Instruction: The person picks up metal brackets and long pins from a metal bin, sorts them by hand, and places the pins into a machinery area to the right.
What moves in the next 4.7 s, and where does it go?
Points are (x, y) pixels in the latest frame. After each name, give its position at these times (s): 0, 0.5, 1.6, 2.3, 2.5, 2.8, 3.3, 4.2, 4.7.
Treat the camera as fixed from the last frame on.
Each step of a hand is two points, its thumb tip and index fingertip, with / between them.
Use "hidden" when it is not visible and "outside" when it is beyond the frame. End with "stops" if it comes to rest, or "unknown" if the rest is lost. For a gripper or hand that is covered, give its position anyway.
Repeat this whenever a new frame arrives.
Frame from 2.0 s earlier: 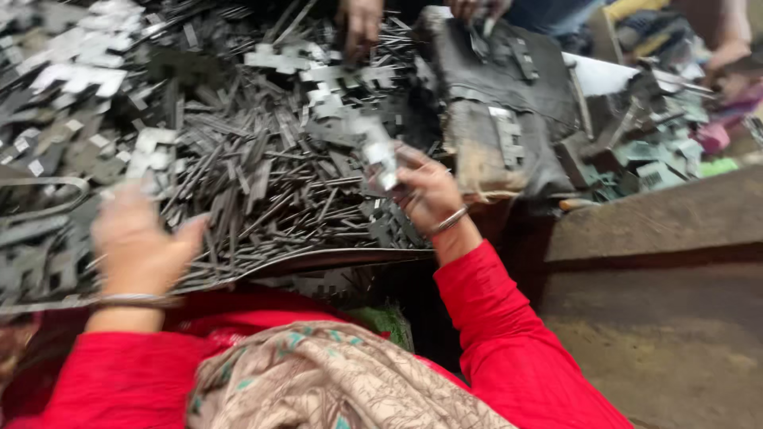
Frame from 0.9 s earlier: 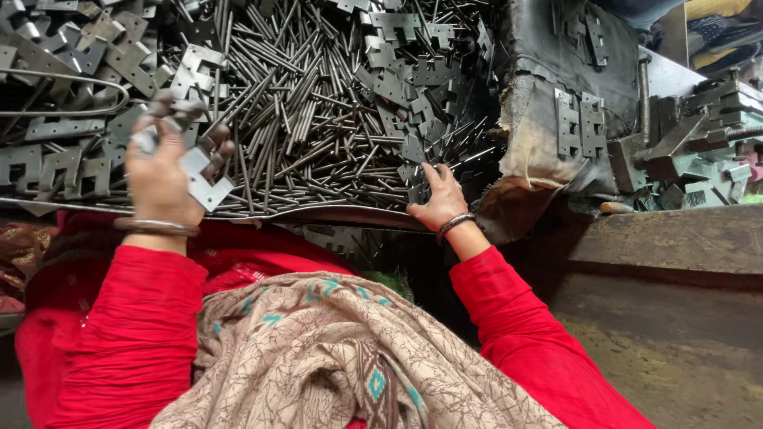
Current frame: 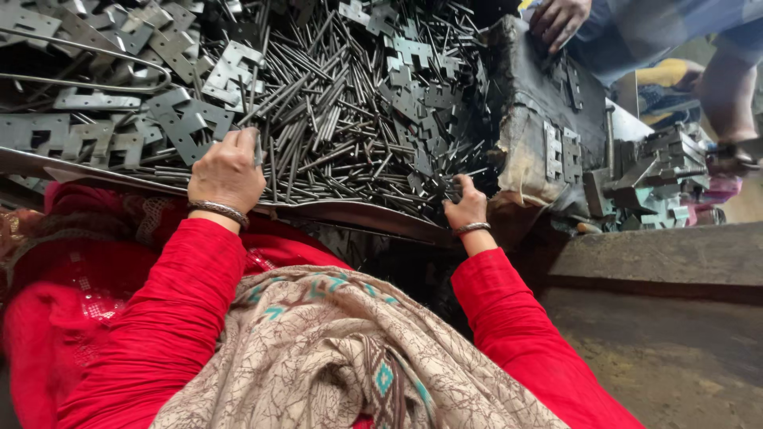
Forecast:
notched steel hinge plate: (250, 149) (243, 178) (261, 158) (368, 169) (488, 116) (513, 133) (553, 161) stops
dark notched hinge plate: (448, 188) (405, 136) (404, 123) (378, 176) (489, 123) (514, 138) (556, 163) stops
notched steel hinge plate: hidden hidden hidden hidden (167, 124) (184, 121) (175, 140) (271, 162) (260, 173)
dark notched hinge plate: hidden hidden hidden hidden hidden hidden hidden (401, 159) (346, 140)
left hand: (256, 149)/(251, 136) (276, 177)/(268, 171) (272, 142)/(266, 123) (233, 178)/(203, 168) (204, 172)/(172, 156) (225, 161)/(205, 152) (123, 113)/(178, 109) (264, 165)/(255, 159) (292, 170)/(288, 149)
right hand: (444, 199)/(456, 177) (422, 142)/(436, 111) (413, 127)/(410, 109) (391, 171)/(380, 143) (483, 147)/(495, 120) (557, 167)/(567, 140) (356, 160)/(345, 113) (420, 155)/(421, 138) (356, 167)/(356, 135)

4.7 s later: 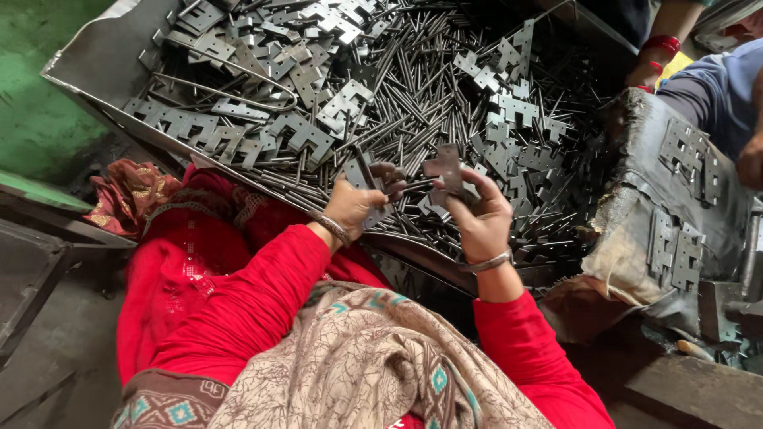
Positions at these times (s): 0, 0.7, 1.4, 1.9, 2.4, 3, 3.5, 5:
notched steel hinge plate: (364, 185) (514, 197) (598, 226) (658, 247) (658, 247) (658, 247) hidden hidden
dark notched hinge plate: (446, 174) (512, 211) (598, 234) (661, 250) (661, 250) (661, 250) hidden hidden
notched steel hinge plate: hidden (356, 138) (431, 159) (346, 108) (382, 165) (358, 147) (396, 185) (667, 237)
dark notched hinge plate: hidden hidden hidden hidden (460, 191) (473, 193) (404, 191) (669, 243)
left hand: (391, 189)/(392, 170) (338, 155)/(327, 130) (347, 143)/(348, 136) (333, 121)/(333, 109) (370, 160)/(369, 151) (377, 148)/(384, 150) (399, 185)/(394, 177) (368, 173)/(354, 164)
right hand: (448, 200)/(457, 172) (525, 219)/(527, 197) (656, 257)/(682, 230) (551, 213)/(564, 191) (446, 198)/(461, 183) (473, 190)/(477, 172) (415, 214)/(416, 178) (445, 212)/(443, 163)

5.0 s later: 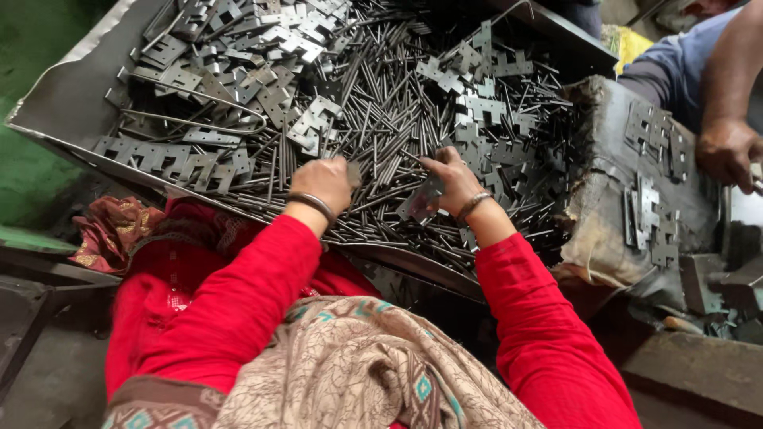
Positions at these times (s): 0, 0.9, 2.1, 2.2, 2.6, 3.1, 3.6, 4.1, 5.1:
notched steel hinge plate: (349, 174) (350, 174) (472, 196) (508, 201) (601, 223) (643, 231) hidden hidden hidden
dark notched hinge plate: (421, 200) (461, 205) (475, 208) (509, 210) (602, 229) (649, 236) hidden hidden hidden
notched steel hinge plate: hidden hidden hidden hidden (313, 131) (314, 129) (311, 150) (307, 178) (280, 159)
notched steel hinge plate: hidden hidden hidden hidden hidden hidden hidden (431, 180) (456, 195)
left hand: (350, 179)/(335, 171) (339, 176)/(335, 168) (306, 129)/(288, 111) (306, 139)/(288, 112) (310, 149)/(290, 116) (305, 148)/(294, 130) (348, 201)/(369, 188) (285, 137)/(304, 131) (292, 140)/(291, 133)
right hand: (431, 207)/(422, 159) (469, 207)/(475, 196) (489, 220)/(483, 192) (517, 225)/(515, 198) (591, 242)/(612, 217) (618, 242)/(627, 208) (632, 201)/(635, 198) (432, 210)/(410, 180) (470, 206)/(469, 184)

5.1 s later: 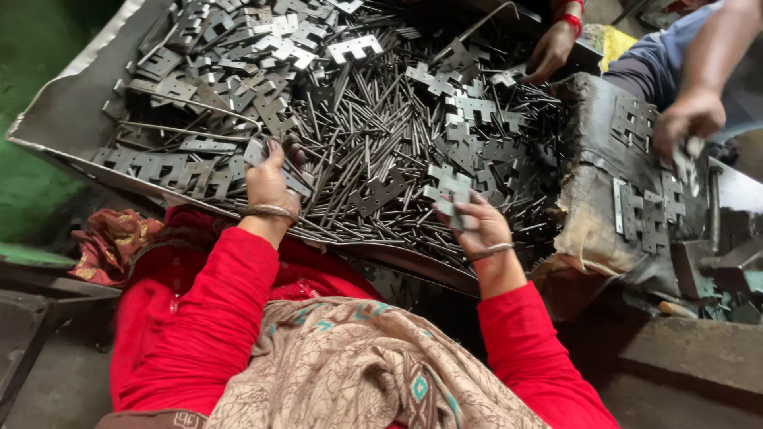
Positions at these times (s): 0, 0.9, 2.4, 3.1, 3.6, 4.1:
notched steel hinge plate: (274, 164) (465, 217) hidden hidden hidden hidden
notched steel hinge plate: (449, 191) (466, 225) hidden hidden hidden hidden
dark notched hinge plate: (379, 192) (387, 204) (364, 205) (362, 218) (398, 212) hidden
notched steel hinge plate: hidden hidden (473, 192) (367, 224) (392, 219) hidden
left hand: (285, 145)/(284, 138) (352, 216)/(374, 204) (373, 208)/(377, 194) (344, 181)/(371, 186) (379, 200)/(401, 202) (299, 185)/(311, 166)
right hand: (464, 201)/(462, 180) (481, 230)/(478, 205) (502, 191)/(499, 182) (382, 243)/(372, 204) (388, 264)/(395, 219) (642, 177)/(654, 157)

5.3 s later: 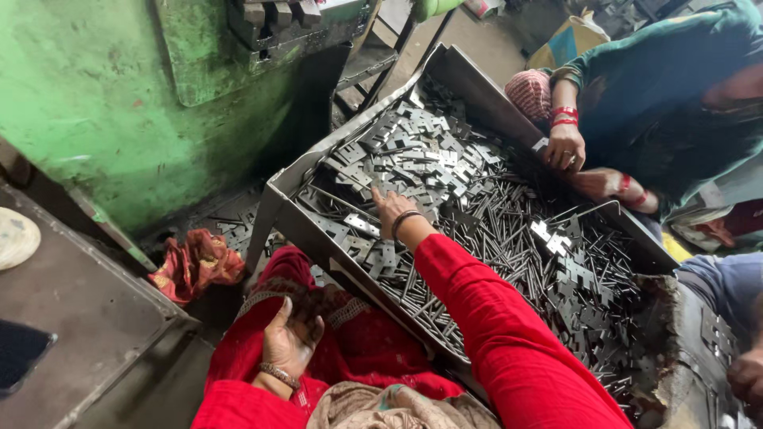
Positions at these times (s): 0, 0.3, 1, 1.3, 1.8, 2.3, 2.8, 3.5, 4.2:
U-shaped metal rod tool: (346, 197) (354, 176) (467, 288) (483, 221) (435, 152) (466, 198) (481, 301) (526, 270) (559, 353)
left hand: (286, 301)/(303, 293) (287, 301)/(308, 294) (282, 300)/(297, 294) (288, 296)/(305, 288) (279, 293)/(296, 281) (278, 285)/(294, 276) (278, 292)/(291, 286) (448, 308)/(458, 283) (472, 338)/(485, 294)
right hand: (390, 229)/(376, 186) (402, 199)/(382, 160) (519, 331)/(503, 288) (487, 263)/(509, 224) (449, 183)/(459, 165) (495, 259)/(498, 217) (502, 356)/(509, 309) (527, 318)/(551, 289) (550, 413)/(569, 378)

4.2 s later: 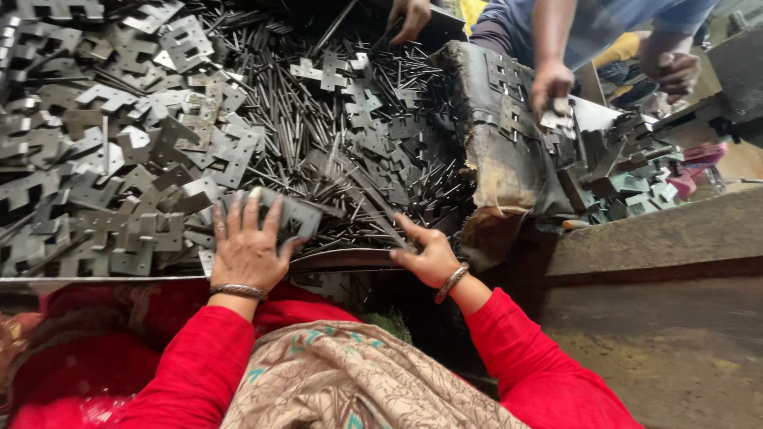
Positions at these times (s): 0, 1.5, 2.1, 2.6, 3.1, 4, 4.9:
U-shaped metal rod tool: (372, 205) (450, 149) (321, 62) (451, 149) (383, 73) (420, 116) (335, 116)
left hand: (296, 244)/(278, 195) (298, 250)/(285, 210) (295, 249)/(284, 208) (293, 242)/(280, 208) (294, 253)/(281, 215) (296, 255)/(281, 217) (289, 251)/(277, 212)
right hand: (394, 255)/(398, 214) (450, 143)/(455, 158) (317, 69)/(335, 65) (451, 161)/(453, 180) (388, 81)/(387, 67) (418, 118)/(422, 122) (347, 99)/(361, 77)

